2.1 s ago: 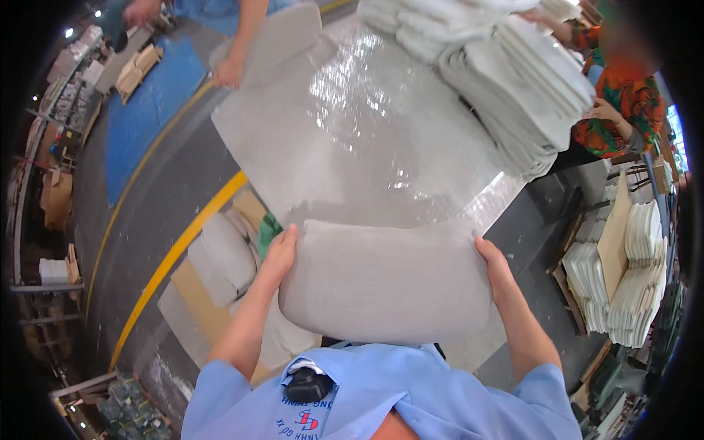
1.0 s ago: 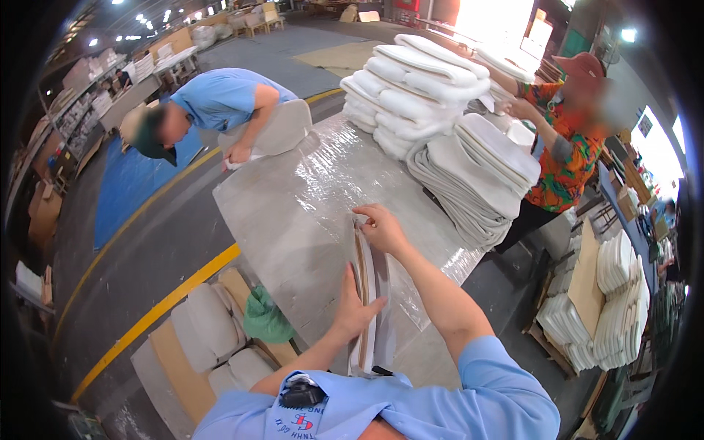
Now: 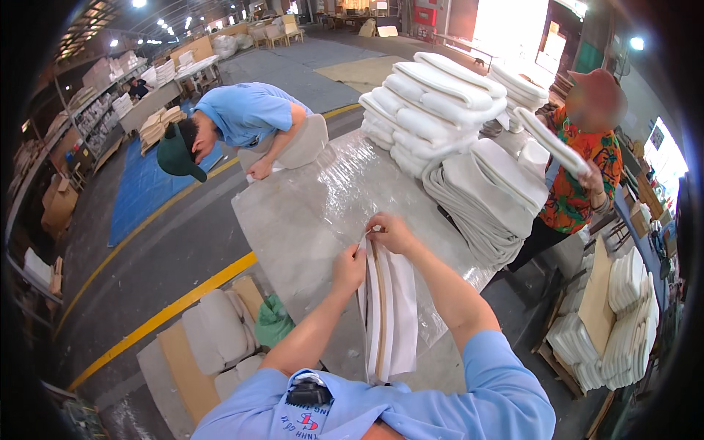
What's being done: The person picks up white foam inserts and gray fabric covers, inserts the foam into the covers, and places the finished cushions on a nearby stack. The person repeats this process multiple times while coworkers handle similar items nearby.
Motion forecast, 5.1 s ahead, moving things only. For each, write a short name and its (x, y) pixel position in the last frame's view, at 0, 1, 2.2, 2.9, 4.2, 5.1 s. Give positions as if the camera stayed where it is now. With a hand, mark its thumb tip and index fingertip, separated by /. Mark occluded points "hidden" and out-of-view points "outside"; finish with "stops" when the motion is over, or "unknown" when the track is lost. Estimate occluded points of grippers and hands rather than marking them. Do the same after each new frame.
gray fabric-covered cushion: (386, 308) (380, 318) (380, 312) (377, 308) (409, 318) (412, 330)
left hand: (364, 250)/(362, 246) (417, 222)/(416, 236) (369, 254)/(383, 261) (382, 219)/(381, 233) (403, 308)/(406, 282) (453, 263)/(458, 266)
right hand: (369, 234)/(364, 227) (374, 247)/(372, 248) (378, 255)/(377, 256) (376, 248)/(373, 244) (465, 265)/(459, 262) (445, 281)/(445, 295)

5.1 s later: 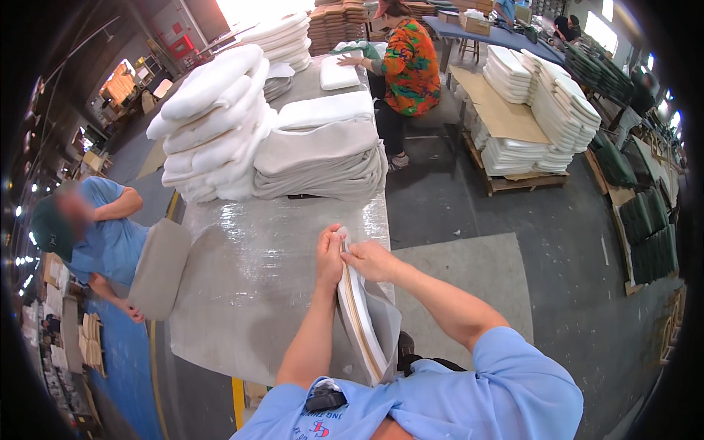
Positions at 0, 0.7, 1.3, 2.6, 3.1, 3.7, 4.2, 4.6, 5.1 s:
gray fabric-covered cushion: (363, 313) (350, 311) (369, 311) (297, 278) (301, 296) (296, 332) (273, 325) (287, 320) (345, 377)
left hand: (335, 233)/(343, 230) (332, 249)/(339, 245) (337, 249)/(348, 255) (335, 329)/(277, 280) (336, 329)/(282, 301) (228, 347)/(253, 329) (193, 324)/(214, 306) (191, 339)/(215, 325) (292, 421)/(304, 422)
right hand: (341, 256)/(356, 263) (336, 257)/(343, 261) (357, 234)/(332, 244) (343, 225)/(286, 225) (328, 276)/(302, 249) (331, 339)/(312, 294) (326, 358)/(287, 318) (354, 325)/(336, 293) (406, 355)/(382, 343)

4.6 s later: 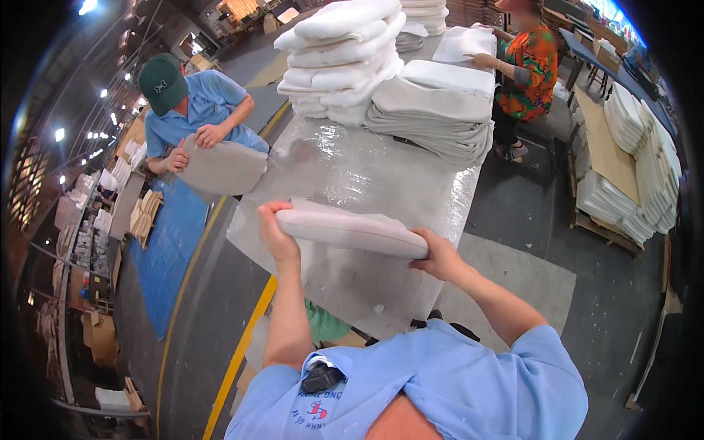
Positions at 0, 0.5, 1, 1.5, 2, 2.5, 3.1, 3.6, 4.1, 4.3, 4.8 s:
gray fabric-covered cushion: (352, 232) (381, 321) (407, 327) (405, 326) (410, 309) (400, 295) (406, 295) (411, 326) (427, 334) (431, 333) (427, 298)
left hand: (259, 212)/(286, 211) (302, 336)/(312, 341) (359, 307)/(349, 302) (368, 291)/(359, 298) (365, 286)/(360, 288) (330, 319)/(333, 317) (318, 291)/(345, 291) (381, 302)/(375, 309) (376, 295)/(369, 304) (378, 294)/(371, 302) (372, 335)/(362, 330)
right hand: (406, 266)/(403, 231) (435, 319)/(421, 296) (416, 276)/(423, 270) (413, 255)/(417, 257) (415, 254)/(418, 253) (453, 258)/(451, 253) (428, 299)/(399, 283) (395, 298)/(384, 285) (390, 276)/(393, 275) (390, 274)/(394, 273) (447, 277)/(441, 257)

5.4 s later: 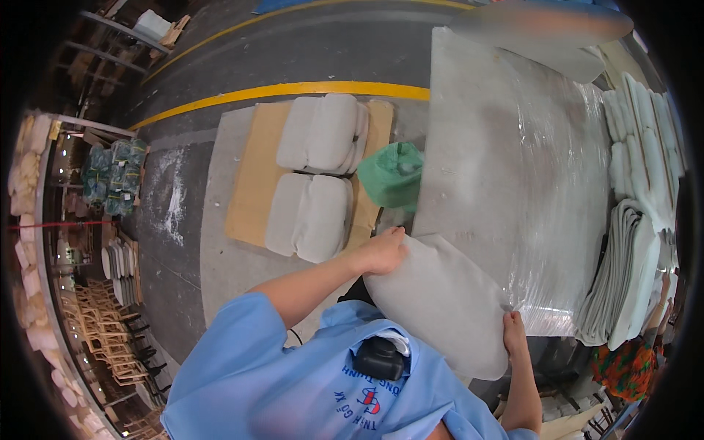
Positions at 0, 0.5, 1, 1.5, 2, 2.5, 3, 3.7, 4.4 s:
gray fabric-covered cushion: (440, 302) (442, 304) (438, 301) (335, 257) (293, 238) stops
left hand: (405, 246)/(399, 229) (408, 230)/(406, 232) (371, 241)/(371, 237) (251, 324)/(244, 323) (269, 344)/(266, 341) (262, 304)/(266, 304) (315, 259)/(317, 259) (419, 256)/(414, 252) (439, 232)/(424, 225)
right hand: (505, 313)/(504, 315) (522, 312)/(510, 315) (479, 355)/(483, 330) (343, 275)/(354, 258) (349, 252)/(366, 243) (390, 313)/(399, 309) (426, 349)/(431, 345) (513, 346)/(512, 342) (618, 329)/(614, 329)

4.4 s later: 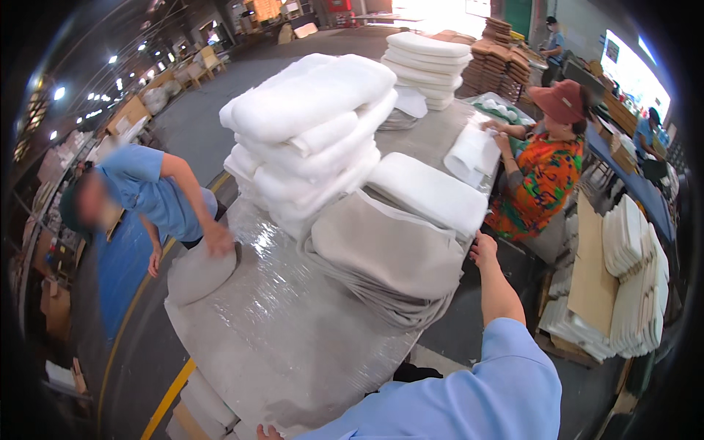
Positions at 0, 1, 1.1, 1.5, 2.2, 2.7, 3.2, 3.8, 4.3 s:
white foam insert: (427, 194) (458, 214) (440, 239) (304, 367) (274, 389) (255, 376) (268, 381) (264, 391) (262, 390)
left hand: (265, 413)/(265, 413) (271, 400)/(271, 396) (271, 396)/(271, 390) (276, 403)/(276, 387) (263, 425)/(262, 415) (233, 394)/(229, 380) (249, 394)/(251, 388) (325, 397)/(300, 380) (336, 400)/(313, 380)
right hand: (475, 227)/(474, 232) (513, 244)/(514, 232) (510, 271)/(510, 257) (397, 363)/(391, 348) (357, 373)/(350, 353) (249, 311)/(246, 293) (330, 346)/(328, 348) (328, 383)/(330, 378) (323, 387)/(327, 382)

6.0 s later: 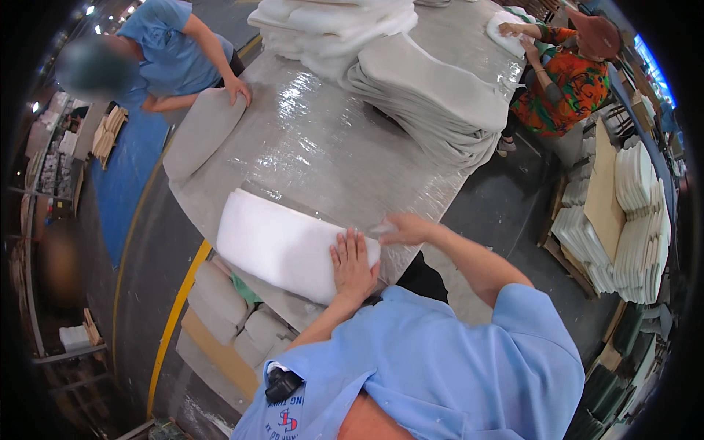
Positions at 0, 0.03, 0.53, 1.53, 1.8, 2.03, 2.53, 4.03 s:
left hand: (377, 261)/(357, 233) (376, 262)/(356, 233) (380, 271)/(374, 241) (337, 245)/(318, 225) (348, 243)/(329, 220) (344, 248)/(321, 227) unknown
right hand: (385, 232)/(378, 221) (381, 237)/(375, 226) (382, 200)/(379, 194) (338, 227)/(343, 219) (368, 194)/(374, 181) (335, 216)/(340, 205) (327, 213)/(332, 201) (329, 178)/(338, 169)

